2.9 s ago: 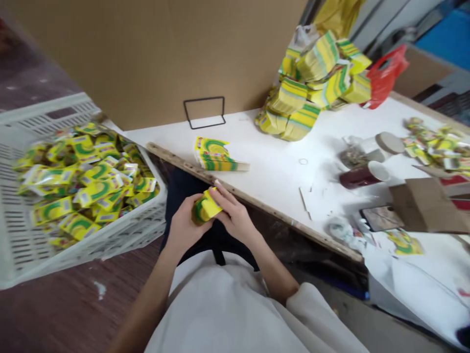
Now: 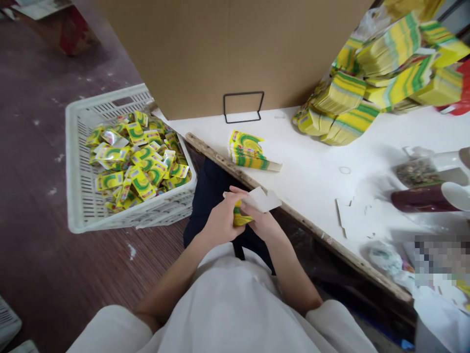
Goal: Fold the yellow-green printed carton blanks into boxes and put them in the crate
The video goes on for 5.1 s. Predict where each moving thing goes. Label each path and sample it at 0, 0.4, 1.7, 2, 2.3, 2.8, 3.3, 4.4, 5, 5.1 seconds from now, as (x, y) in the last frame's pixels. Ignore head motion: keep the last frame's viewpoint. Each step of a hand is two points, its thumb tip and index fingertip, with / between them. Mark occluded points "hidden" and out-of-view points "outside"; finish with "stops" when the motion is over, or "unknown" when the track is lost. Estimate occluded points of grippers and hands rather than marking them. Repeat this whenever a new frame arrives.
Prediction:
yellow-green printed carton: (245, 211) (240, 198) hidden hidden hidden hidden hidden hidden hidden hidden
yellow-green printed carton: hidden hidden (246, 145) (247, 141) (208, 187) (222, 189) (233, 207) (239, 209) (234, 204) (233, 206)
left hand: (242, 222)/(244, 196) (234, 214)/(235, 188) (183, 177)/(190, 176) (213, 187)/(214, 182) (201, 190)/(212, 176) (211, 187)/(215, 186) (234, 224)/(233, 186) (241, 221)/(243, 200) (239, 216)/(238, 195) (237, 220)/(239, 198)
right hand: (242, 201)/(235, 184) (247, 198)/(245, 178) (255, 150)/(259, 148) (255, 153)/(260, 148) (223, 195)/(231, 189) (227, 201)/(230, 197) (245, 212)/(231, 214) (243, 201)/(238, 181) (241, 207)/(232, 198) (240, 213)/(231, 209)

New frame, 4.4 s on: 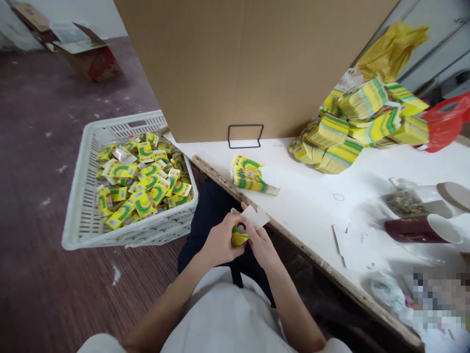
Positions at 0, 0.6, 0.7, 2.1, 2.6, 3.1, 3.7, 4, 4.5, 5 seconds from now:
yellow-green printed carton: hidden hidden hidden (211, 215) (237, 214) (240, 229) (241, 229) (240, 227) (216, 203) hidden
left hand: (242, 244)/(244, 222) (240, 239)/(239, 217) (238, 242)/(241, 219) (205, 203)/(214, 205) (217, 207)/(225, 206) (248, 246)/(243, 217) (243, 244)/(242, 213) (239, 243)/(242, 217) (222, 213)/(215, 196) (215, 208)/(213, 204)
right hand: (245, 223)/(240, 203) (243, 230)/(234, 219) (241, 235)/(233, 230) (218, 238)/(226, 230) (253, 218)/(250, 218) (253, 224)/(271, 201) (238, 230)/(237, 208) (242, 231)/(239, 210) (242, 220)/(249, 199) (258, 179)/(262, 177)

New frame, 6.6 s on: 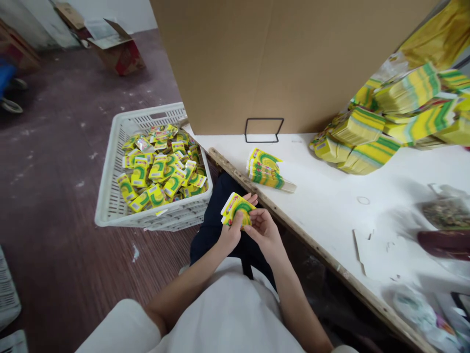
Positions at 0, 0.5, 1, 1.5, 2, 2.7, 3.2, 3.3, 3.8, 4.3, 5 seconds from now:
yellow-green printed carton: (238, 210) (247, 217) (235, 210) (247, 213) (254, 218) (260, 228) (261, 220) (260, 220) (249, 218) hidden hidden
yellow-green printed carton: hidden hidden hidden hidden hidden hidden hidden hidden hidden (263, 163) (223, 211)
right hand: (243, 226)/(249, 217) (253, 217)/(252, 212) (242, 235)/(242, 216) (254, 218)/(251, 215) (270, 224)/(261, 219) (261, 220)/(255, 207) (267, 220)/(267, 200) (265, 222)/(266, 200) (255, 225)/(262, 201) (269, 167)/(277, 169) (232, 234)/(241, 225)

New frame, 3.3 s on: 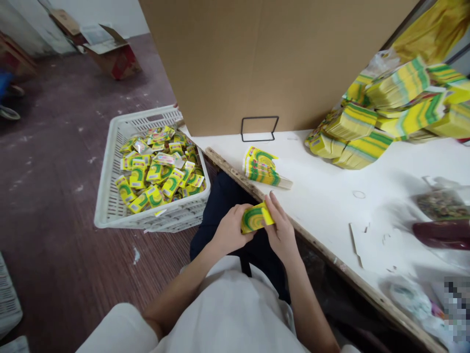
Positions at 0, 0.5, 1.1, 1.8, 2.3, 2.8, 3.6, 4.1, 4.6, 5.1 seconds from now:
yellow-green printed carton: (257, 217) (246, 215) hidden hidden hidden hidden hidden hidden hidden hidden
yellow-green printed carton: hidden hidden (259, 161) (220, 208) (240, 208) (252, 222) (253, 221) (247, 217) (199, 188) hidden
left hand: (252, 231)/(253, 210) (247, 227)/(245, 205) (230, 200)/(228, 194) (215, 197)/(227, 202) (236, 201)/(238, 205) (259, 241)/(255, 211) (251, 238)/(254, 207) (250, 234)/(248, 203) (207, 194)/(200, 180) (224, 197)/(220, 192)
right hand: (262, 217)/(262, 196) (252, 221)/(258, 197) (266, 165)/(273, 166) (229, 231)/(238, 222) (252, 214)/(252, 218) (258, 222)/(263, 204) (251, 224)/(252, 199) (252, 224)/(245, 216) (261, 201)/(265, 186) (267, 168)/(270, 168)

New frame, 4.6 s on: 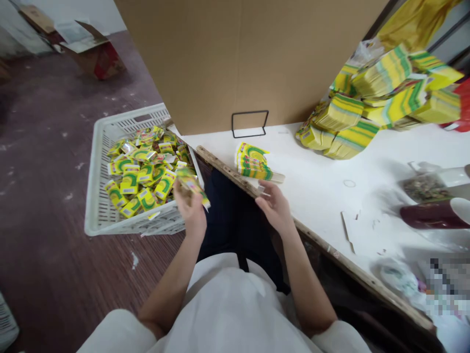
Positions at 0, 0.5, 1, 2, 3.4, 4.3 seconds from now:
yellow-green printed carton: hidden (253, 157) (255, 154) (223, 204) (245, 216) (227, 197)
left hand: (199, 193)/(191, 180) (217, 196)/(213, 191) (227, 202)/(228, 194) unknown
right hand: (254, 197)/(258, 182) (259, 163)/(263, 163) (257, 166)/(266, 162) (233, 215)/(231, 214) (241, 219)/(242, 194) (241, 206)/(246, 184)

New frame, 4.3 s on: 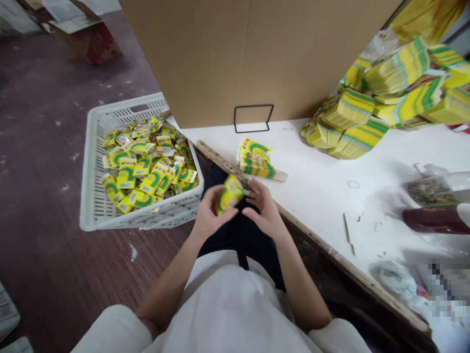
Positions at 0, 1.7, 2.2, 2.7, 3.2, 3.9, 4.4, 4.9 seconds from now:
yellow-green printed carton: hidden (225, 201) (239, 213) (248, 219) (245, 209) (242, 211) (243, 211) (224, 205)
left hand: (230, 206)/(223, 188) (218, 198)/(225, 193) (238, 218)/(223, 179) (249, 229)/(249, 205) (239, 221)/(241, 197) (239, 223)/(241, 199) (241, 225)/(242, 197) (226, 215)/(221, 199)
right hand: (243, 205)/(248, 183) (231, 217)/(237, 208) (257, 213)/(246, 214) (247, 208)/(245, 192) (252, 206)/(252, 185) (240, 224)/(236, 201) (241, 223)/(241, 207) (255, 206)/(256, 189)

